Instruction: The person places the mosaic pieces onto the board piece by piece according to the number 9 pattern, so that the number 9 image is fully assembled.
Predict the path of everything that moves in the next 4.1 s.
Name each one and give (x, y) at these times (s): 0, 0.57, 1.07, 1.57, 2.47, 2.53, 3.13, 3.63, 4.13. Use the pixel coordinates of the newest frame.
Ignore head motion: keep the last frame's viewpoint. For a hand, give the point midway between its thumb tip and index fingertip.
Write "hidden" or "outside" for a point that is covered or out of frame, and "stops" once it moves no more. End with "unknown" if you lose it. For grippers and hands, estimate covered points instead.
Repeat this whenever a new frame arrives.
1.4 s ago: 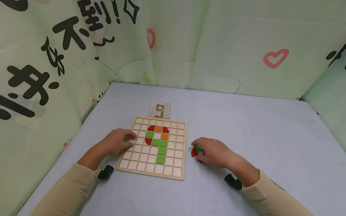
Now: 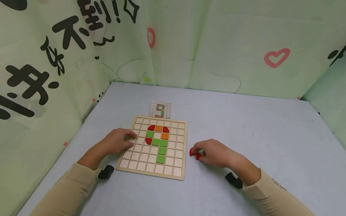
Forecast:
red quarter-circle mosaic piece: (198, 157) (199, 157) (199, 155) (199, 154) (192, 154) (190, 154) (179, 155) (170, 158) (164, 161)
right hand: (203, 155) (203, 155) (203, 154) (204, 154) (197, 154) (196, 154) (185, 155) (176, 157) (170, 160)

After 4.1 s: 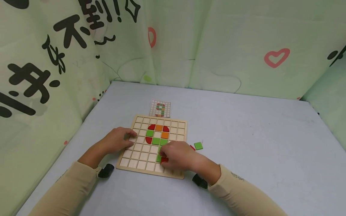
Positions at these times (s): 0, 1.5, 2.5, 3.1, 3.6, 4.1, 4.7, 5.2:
red quarter-circle mosaic piece: (164, 160) (159, 167) stops
right hand: (170, 159) (166, 164) (165, 164) (164, 164) (163, 161) (173, 153) (193, 144) (204, 141)

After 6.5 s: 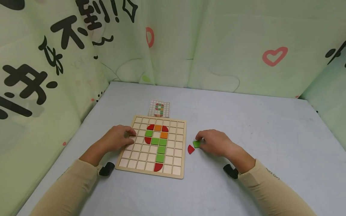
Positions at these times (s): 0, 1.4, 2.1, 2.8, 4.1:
green square mosaic piece: (197, 144) (197, 142) (198, 142) (187, 140) (166, 146)
right hand: (205, 142) (205, 141) (206, 141) (196, 140) (173, 146)

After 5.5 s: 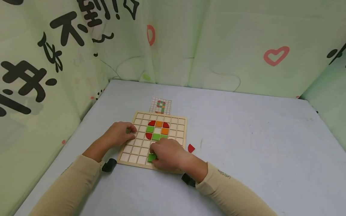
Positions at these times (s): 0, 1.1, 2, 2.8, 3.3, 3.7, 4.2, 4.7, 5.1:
right hand: (162, 156) (161, 159) (160, 159) (158, 156) (174, 146) (188, 141) (194, 142) (197, 145) (197, 144)

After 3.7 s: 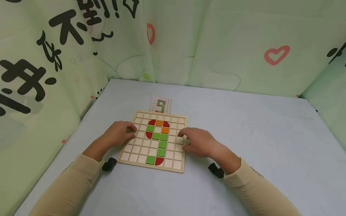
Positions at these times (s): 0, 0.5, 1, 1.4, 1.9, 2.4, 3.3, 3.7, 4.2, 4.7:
red quarter-circle mosaic piece: (191, 147) (191, 147) (192, 145) (191, 144) (191, 145) (190, 144) (163, 146) (150, 149) (144, 152) (142, 156)
right hand: (188, 141) (195, 141) (198, 144) (197, 143) (198, 143) (198, 143) (170, 145) (157, 147) (152, 151) (152, 154)

